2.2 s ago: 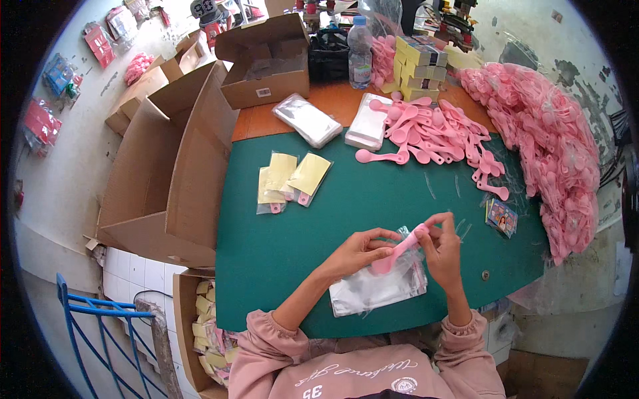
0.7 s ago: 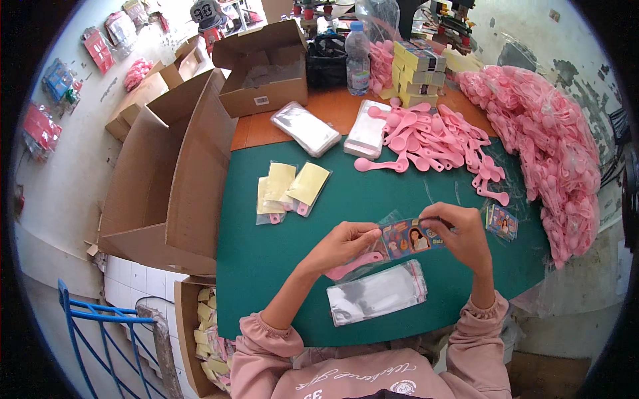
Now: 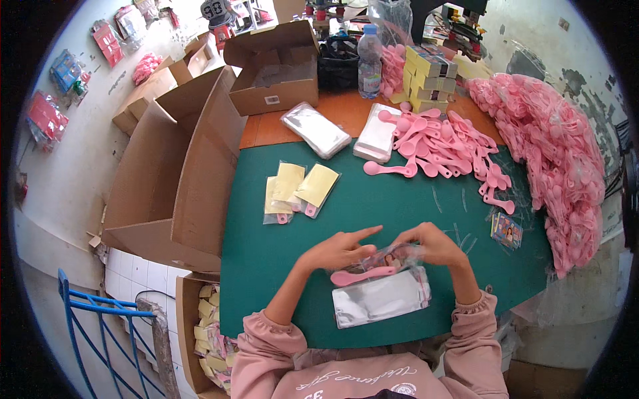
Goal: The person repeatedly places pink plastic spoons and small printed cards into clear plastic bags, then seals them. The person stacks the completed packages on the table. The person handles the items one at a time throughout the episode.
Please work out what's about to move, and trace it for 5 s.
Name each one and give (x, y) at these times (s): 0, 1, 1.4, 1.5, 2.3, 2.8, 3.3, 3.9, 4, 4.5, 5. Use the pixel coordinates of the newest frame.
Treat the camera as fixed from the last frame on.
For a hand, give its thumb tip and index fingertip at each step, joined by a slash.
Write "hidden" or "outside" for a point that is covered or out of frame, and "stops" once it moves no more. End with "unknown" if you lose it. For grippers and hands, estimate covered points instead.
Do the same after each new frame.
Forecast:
pink plastic spoon: (362, 275) (387, 204) (387, 204) (386, 203) (379, 219) (384, 219) (385, 222) (384, 223) (384, 222) (326, 204) (326, 204)
clear plastic bag: (374, 265) (379, 210) (381, 209) (379, 208) (368, 222) (377, 217) (376, 210) (376, 207) (376, 205) (325, 193) (325, 193)
printed card with yellow back: (387, 259) (376, 196) (377, 196) (376, 196) (372, 206) (377, 206) (377, 208) (376, 207) (376, 205) (326, 189) (326, 189)
pink plastic spoon: (389, 170) (389, 170) (389, 170) (389, 170) (389, 170) (389, 170) (389, 170) (389, 170) (389, 170) (392, 173) (431, 211)
left hand: (373, 251)/(377, 219) (367, 237)/(367, 222) (361, 235)/(361, 220) (359, 235)/(361, 220) (364, 241)/(368, 227) (365, 237)/(375, 233) (365, 245)/(363, 240) (368, 241)/(363, 236) (369, 243)/(367, 232) (357, 242)/(355, 223) (397, 272)/(394, 264)
right hand: (397, 258)/(399, 250) (389, 259)/(386, 248) (389, 256)/(386, 247) (388, 257)/(386, 248) (452, 218)/(454, 216) (393, 250)/(392, 233) (395, 242)/(397, 238) (395, 234)/(399, 232) (394, 234)/(397, 229) (403, 182)/(402, 171) (449, 206)/(449, 201)

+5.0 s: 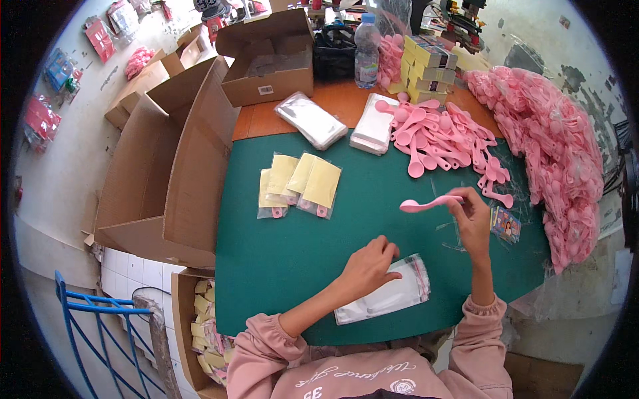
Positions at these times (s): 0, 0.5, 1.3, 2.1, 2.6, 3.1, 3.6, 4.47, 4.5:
pink plastic spoon: (430, 204) (440, 262) (416, 247) (382, 265) (350, 229) (350, 231) (349, 243) (377, 216) (376, 217)
clear plastic bag: (385, 290) (381, 290) (382, 270) (388, 249) (366, 212) (368, 216) (372, 232) (390, 215) (389, 215)
printed card with yellow back: (506, 224) (506, 224) (506, 224) (506, 224) (502, 222) (509, 211) (401, 218) (384, 213) (384, 213)
left hand: (395, 266)/(392, 258) (399, 269)/(394, 261) (393, 254)/(396, 238) (390, 235)/(404, 242) (360, 190)/(378, 196) (367, 195)/(378, 203) (378, 217)/(381, 222) (353, 216)/(359, 189) (353, 218)/(360, 192)
right hand: (448, 199)/(448, 194) (458, 242)/(464, 236) (442, 230)/(450, 225) (425, 264)/(420, 222) (515, 222)/(520, 227) (515, 205)/(521, 203) (406, 209)/(410, 201) (403, 216)/(407, 218) (403, 216)/(407, 218)

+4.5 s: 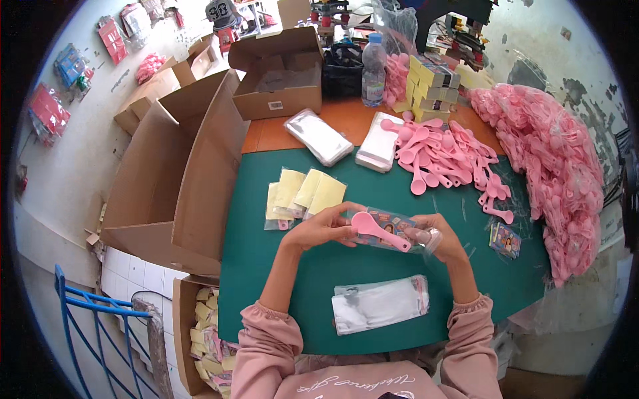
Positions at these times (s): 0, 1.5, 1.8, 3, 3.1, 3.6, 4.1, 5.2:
pink plastic spoon: (379, 231) (379, 225) (381, 220) (381, 228) (380, 227) (379, 227) (356, 220) (296, 210)
clear plastic bag: (392, 230) (376, 224) (378, 222) (376, 221) (376, 220) (374, 220) (359, 214) (297, 204)
printed card with yellow back: (387, 228) (374, 211) (378, 207) (376, 215) (376, 215) (374, 215) (360, 211) (300, 199)
left hand: (358, 232)/(365, 207) (369, 250)/(363, 229) (370, 244)/(369, 231) (363, 246)/(360, 245) (364, 244)/(360, 244) (361, 244)/(356, 240) (347, 236)/(343, 216) (398, 284)/(396, 269)
right hand: (405, 231)/(410, 233) (383, 266)/(384, 260) (477, 203)/(476, 202) (386, 241)/(388, 242) (386, 238)/(389, 240) (388, 236)/(393, 236) (406, 229)/(408, 219) (411, 167)/(417, 158)

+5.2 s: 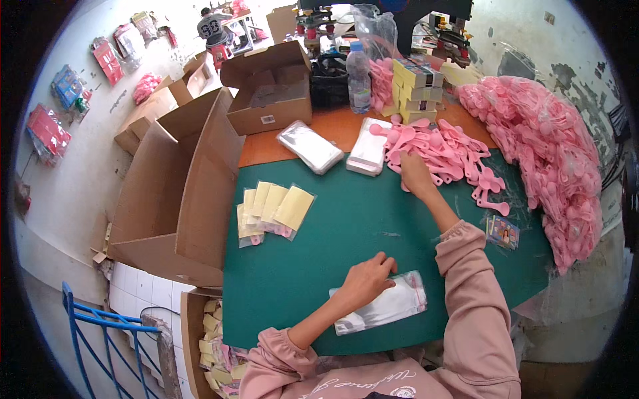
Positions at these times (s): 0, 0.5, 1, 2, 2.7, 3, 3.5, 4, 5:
pink plastic spoon: (406, 173) (424, 189) (404, 222) (389, 232) (372, 253) (361, 252) (324, 253) (334, 260) (347, 266)
clear plastic bag: (380, 302) (373, 293) (370, 273) (371, 266) (365, 264) (358, 257) (336, 238) (349, 249) (363, 259)
printed card with yellow back: (503, 232) (503, 232) (503, 232) (503, 232) (503, 232) (503, 232) (499, 227) (429, 202) (385, 246)
left hand: (391, 283)/(388, 269) (382, 269)/(383, 263) (375, 252)/(381, 245) (374, 242)/(378, 229) (370, 236)/(385, 238) (365, 232)/(378, 235) (335, 207)/(350, 213) (367, 224)/(374, 232) (380, 237)/(383, 202)
right hand: (397, 168)/(402, 158) (421, 186)/(415, 165) (407, 210)/(405, 185) (398, 214)/(407, 206) (387, 222)/(394, 222) (383, 231)/(381, 227) (507, 221)/(515, 221) (444, 195)/(449, 186) (383, 243)/(390, 238)

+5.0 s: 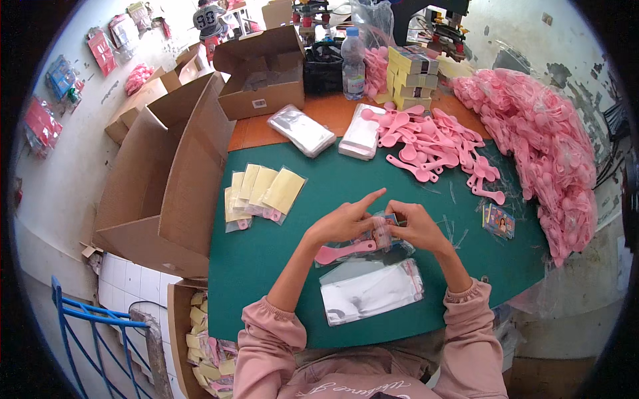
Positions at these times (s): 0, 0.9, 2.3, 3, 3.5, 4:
pink plastic spoon: (344, 250) (376, 234) (361, 213) (365, 213) (367, 212) (370, 208)
clear plastic bag: (361, 242) (383, 224) (357, 214) (354, 210) (361, 209) (364, 207)
printed card with yellow back: (384, 230) (373, 217) (357, 201) (354, 198) (362, 198) (363, 195)
left hand: (378, 221)/(382, 186) (358, 231)/(367, 208) (344, 230)/(337, 203) (343, 236)/(331, 205) (346, 233)/(345, 206) (344, 227)/(353, 224)
right hand: (382, 228)/(389, 223) (393, 219)/(401, 219) (356, 260)/(360, 254) (349, 253)/(352, 243) (458, 187)/(461, 180) (381, 228)/(378, 221)

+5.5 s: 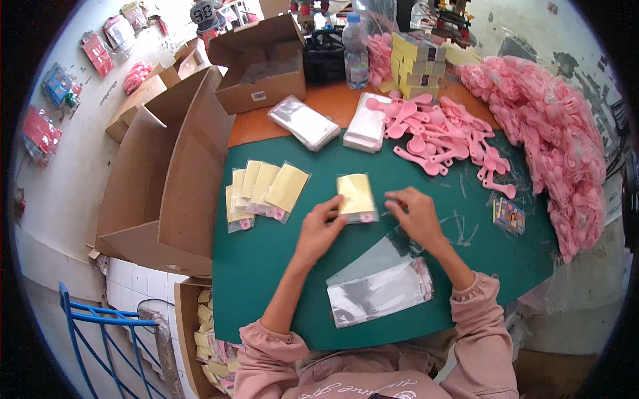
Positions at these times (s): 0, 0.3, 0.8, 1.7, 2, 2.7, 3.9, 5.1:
pink plastic spoon: (361, 205) (301, 194) stops
clear plastic bag: (356, 199) (300, 186) stops
printed card with yellow back: (355, 194) (302, 181) stops
pink plastic spoon: (416, 160) (419, 161) (424, 186) (399, 200) (383, 223) (348, 248) (351, 252) (385, 203)
clear plastic bag: (373, 258) (373, 258) (389, 251) (363, 241) (366, 246) (363, 228) (365, 243) (378, 211)
printed card with yellow back: (509, 215) (509, 215) (509, 215) (509, 215) (509, 215) (511, 215) (402, 213) (376, 189)
clear plastic bag: (380, 293) (380, 293) (380, 293) (388, 254) (381, 262) stops
left hand: (343, 217)/(339, 198) (363, 232)/(356, 218) (386, 240)/(384, 228) (374, 220)/(374, 206) (378, 215)/(387, 208) (362, 194)/(380, 202) (376, 207)/(383, 217) (357, 207)/(356, 194)
right hand: (393, 204)/(393, 193) (414, 164)/(419, 158) (438, 164)/(435, 168) (421, 180)/(424, 169) (400, 195)/(404, 187) (519, 208)/(525, 208) (414, 200)/(421, 195) (390, 219)/(391, 203)

